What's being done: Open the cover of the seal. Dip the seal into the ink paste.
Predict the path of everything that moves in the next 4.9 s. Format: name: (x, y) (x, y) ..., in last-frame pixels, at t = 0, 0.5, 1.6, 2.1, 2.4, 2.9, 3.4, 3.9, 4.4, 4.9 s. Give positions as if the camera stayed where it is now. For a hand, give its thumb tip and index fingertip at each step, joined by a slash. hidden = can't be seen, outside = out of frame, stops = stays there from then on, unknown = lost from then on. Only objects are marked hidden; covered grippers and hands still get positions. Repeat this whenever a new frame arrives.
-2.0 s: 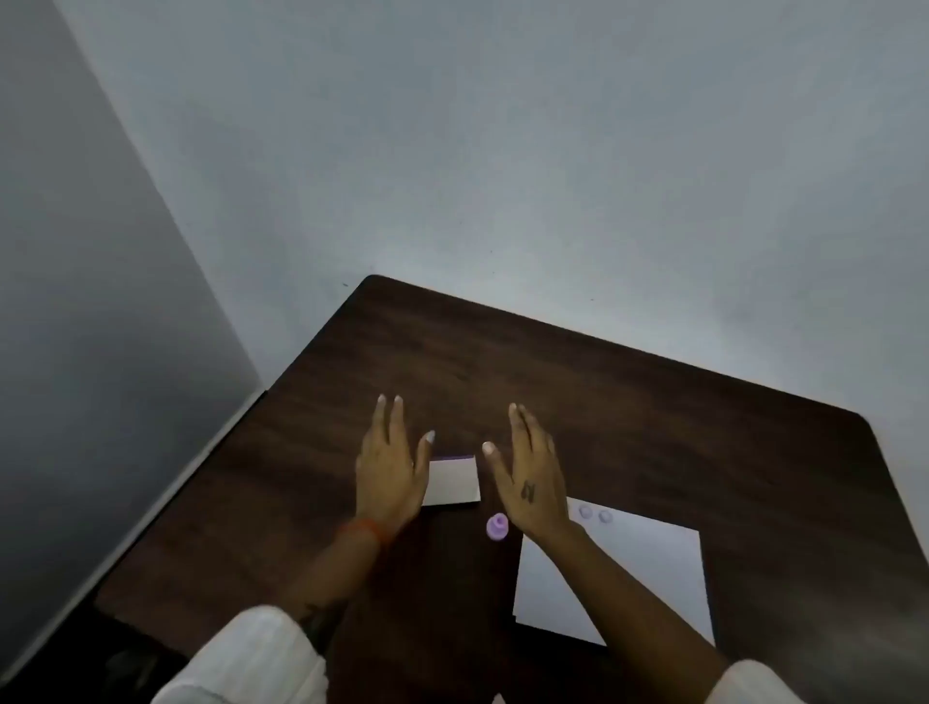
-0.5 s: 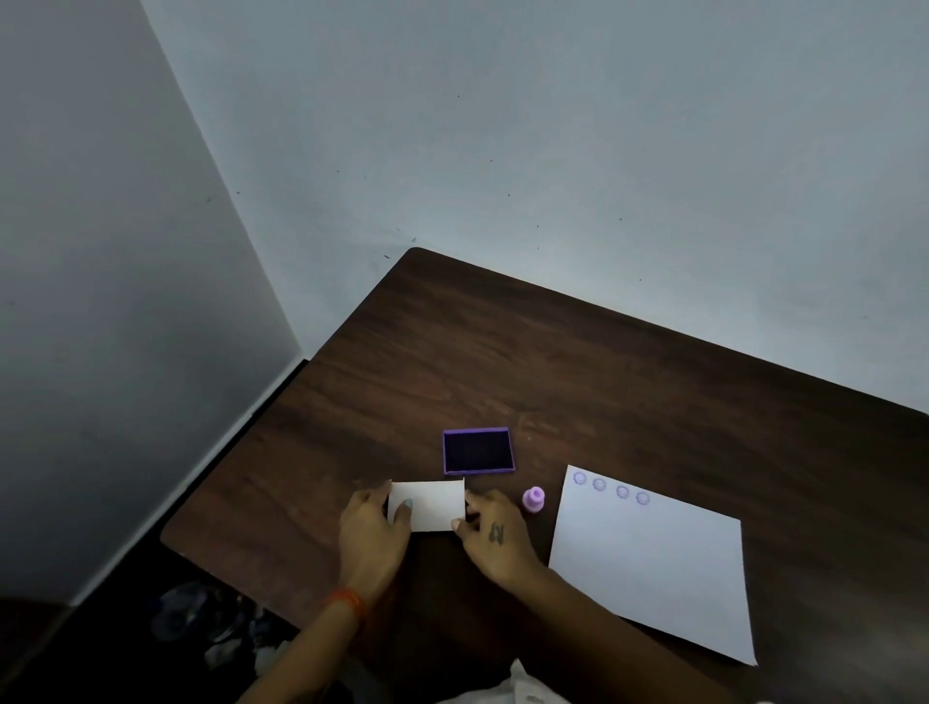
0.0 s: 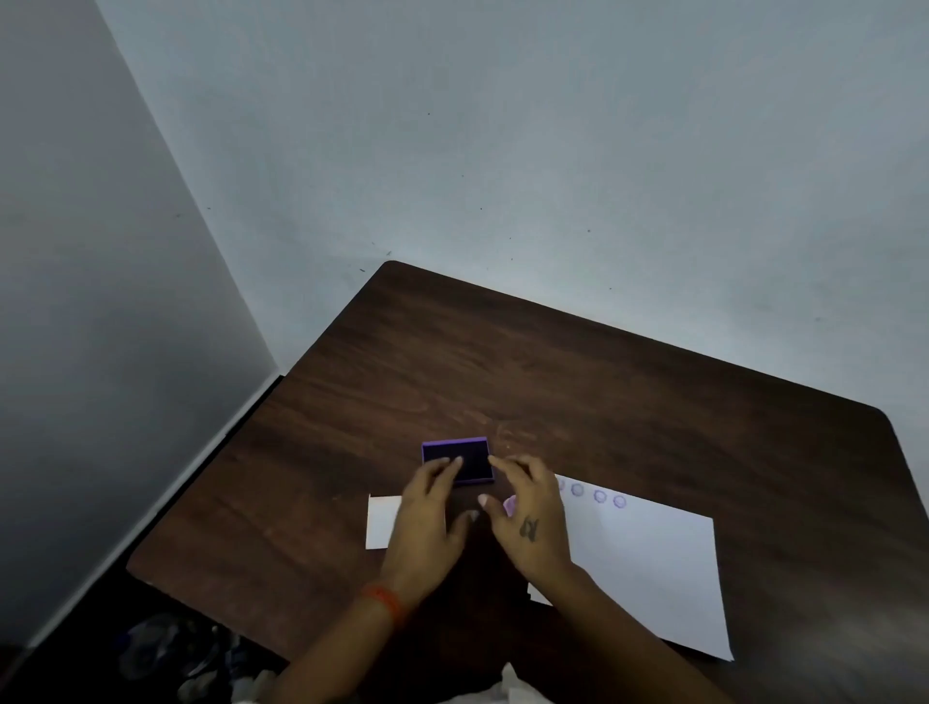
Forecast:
small purple seal stamp: (511, 504) (515, 502) (525, 494) (551, 474) (553, 471) (503, 454) (437, 462) stops
left hand: (471, 506)/(457, 451) (504, 514)/(507, 495) (517, 510)/(514, 489) (513, 518)/(517, 506) (511, 520)/(511, 496) (434, 478)/(414, 422) (436, 478)/(423, 426) stops
right hand: (482, 493)/(490, 452) (512, 482)/(511, 495) (521, 492)/(516, 486) (552, 489)/(546, 477) (557, 477)/(549, 463) (504, 461)/(496, 445) (442, 462)/(430, 449) (445, 461)/(431, 445) (440, 466)/(426, 452) (434, 459)/(430, 455)

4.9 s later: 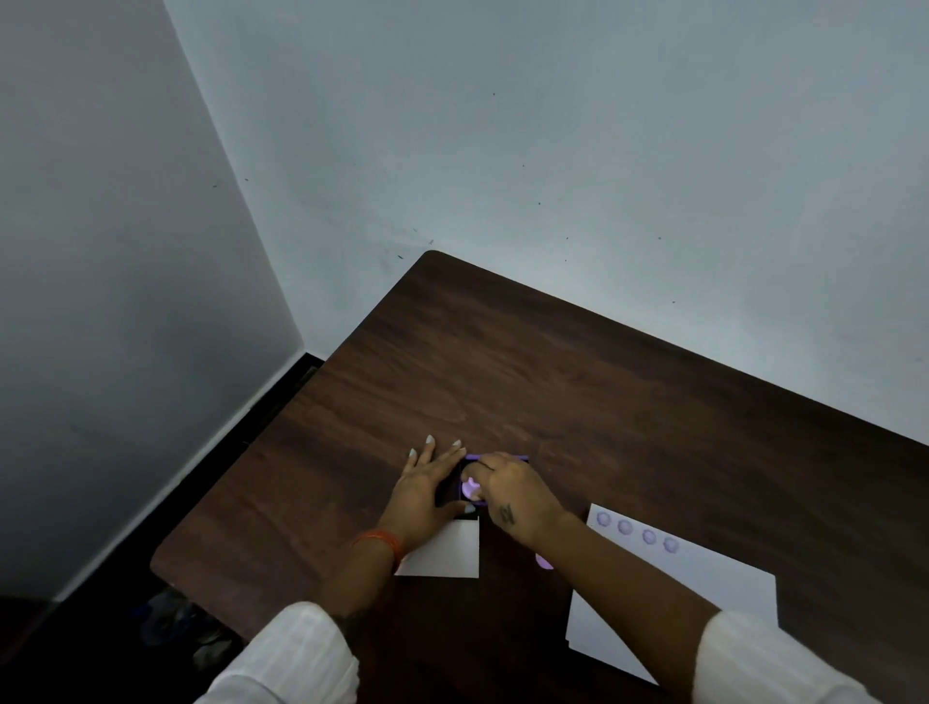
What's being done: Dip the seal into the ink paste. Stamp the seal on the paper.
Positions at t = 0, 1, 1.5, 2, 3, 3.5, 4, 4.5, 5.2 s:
small purple seal stamp: (473, 488) (470, 472) (470, 470) (615, 510) (753, 561) (697, 553) (686, 553) (684, 553) (697, 551)
left hand: (470, 499)/(462, 438) (470, 499)/(463, 438) (469, 497)/(464, 437) (478, 496)/(461, 430) (676, 588)/(672, 512) (668, 592)/(663, 512) stops
right hand: (471, 478)/(466, 471) (474, 482)/(465, 453) (474, 476)/(472, 454) (613, 517)/(605, 506) (740, 550)/(746, 552) (694, 552)/(698, 535) (685, 552)/(687, 538) (686, 558)/(682, 538) (697, 551)/(690, 546)

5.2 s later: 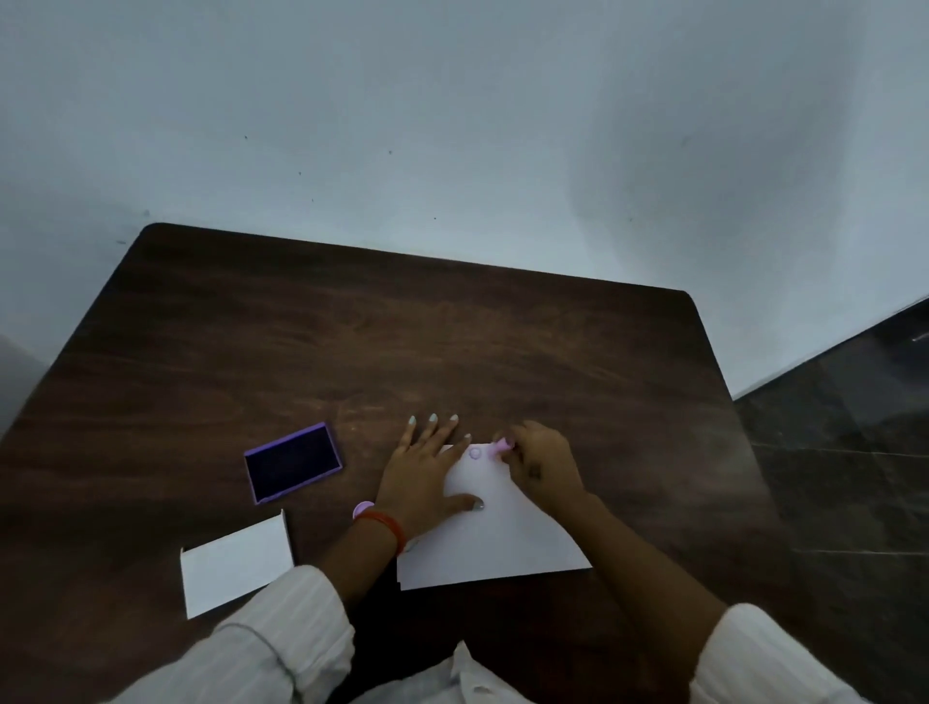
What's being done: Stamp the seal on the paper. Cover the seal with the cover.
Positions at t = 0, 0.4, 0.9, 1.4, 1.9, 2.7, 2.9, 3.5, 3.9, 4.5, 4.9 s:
small purple seal stamp: (501, 447) (544, 460) (519, 494) (479, 498) (405, 512) (393, 525) (399, 522) (394, 526) (386, 521) (377, 499) (365, 499)
round purple seal cap: (364, 511) (365, 513) (366, 516) (379, 516) (377, 523) (377, 530) (376, 527) (376, 530) (369, 531) (365, 509) (361, 507)
left hand: (483, 494)/(470, 425) (459, 484)/(437, 415) (371, 524)/(372, 491) (393, 515)/(390, 493) (388, 529)/(389, 499) (390, 535)/(382, 503) (391, 531)/(381, 510) (393, 532)/(384, 518) (388, 535)/(380, 516) (344, 534)/(324, 482) (297, 531)/(280, 490)
right hand: (499, 448)/(496, 445) (545, 461)/(532, 460) (518, 495)/(501, 493) (480, 499)/(468, 495) (393, 511)/(399, 487) (390, 511)/(383, 513) (387, 517)/(387, 504) (390, 514)/(391, 512) (379, 511)/(380, 506) (365, 494)/(364, 501) (348, 496)/(365, 471)

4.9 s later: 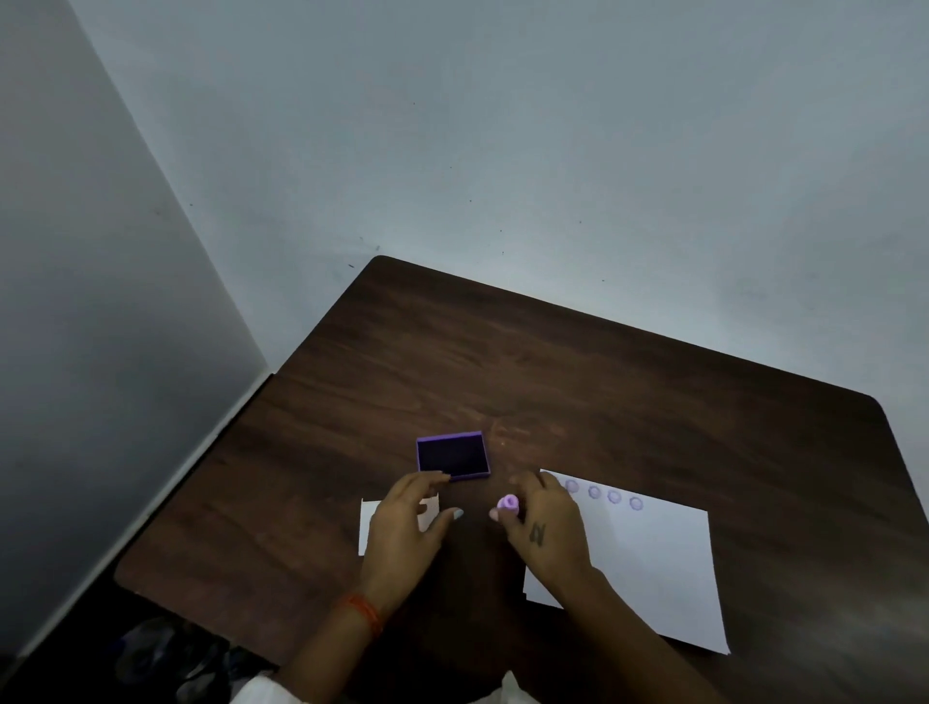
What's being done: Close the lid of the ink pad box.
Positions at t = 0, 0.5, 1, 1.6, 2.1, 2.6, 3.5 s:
white ink pad lid: (399, 525) (400, 524) (412, 507) (454, 454) (455, 463) (454, 467) (452, 458)
left hand: (456, 509)/(450, 471) (384, 528)/(351, 492) (393, 519)/(370, 491) (437, 464)/(411, 436) (442, 478)/(416, 450) (435, 478)/(417, 451) (428, 459)/(416, 455)
right hand: (496, 496)/(510, 480) (428, 528)/(448, 490) (431, 517)/(441, 484) (480, 453)/(489, 436) (480, 458)/(489, 444) stops

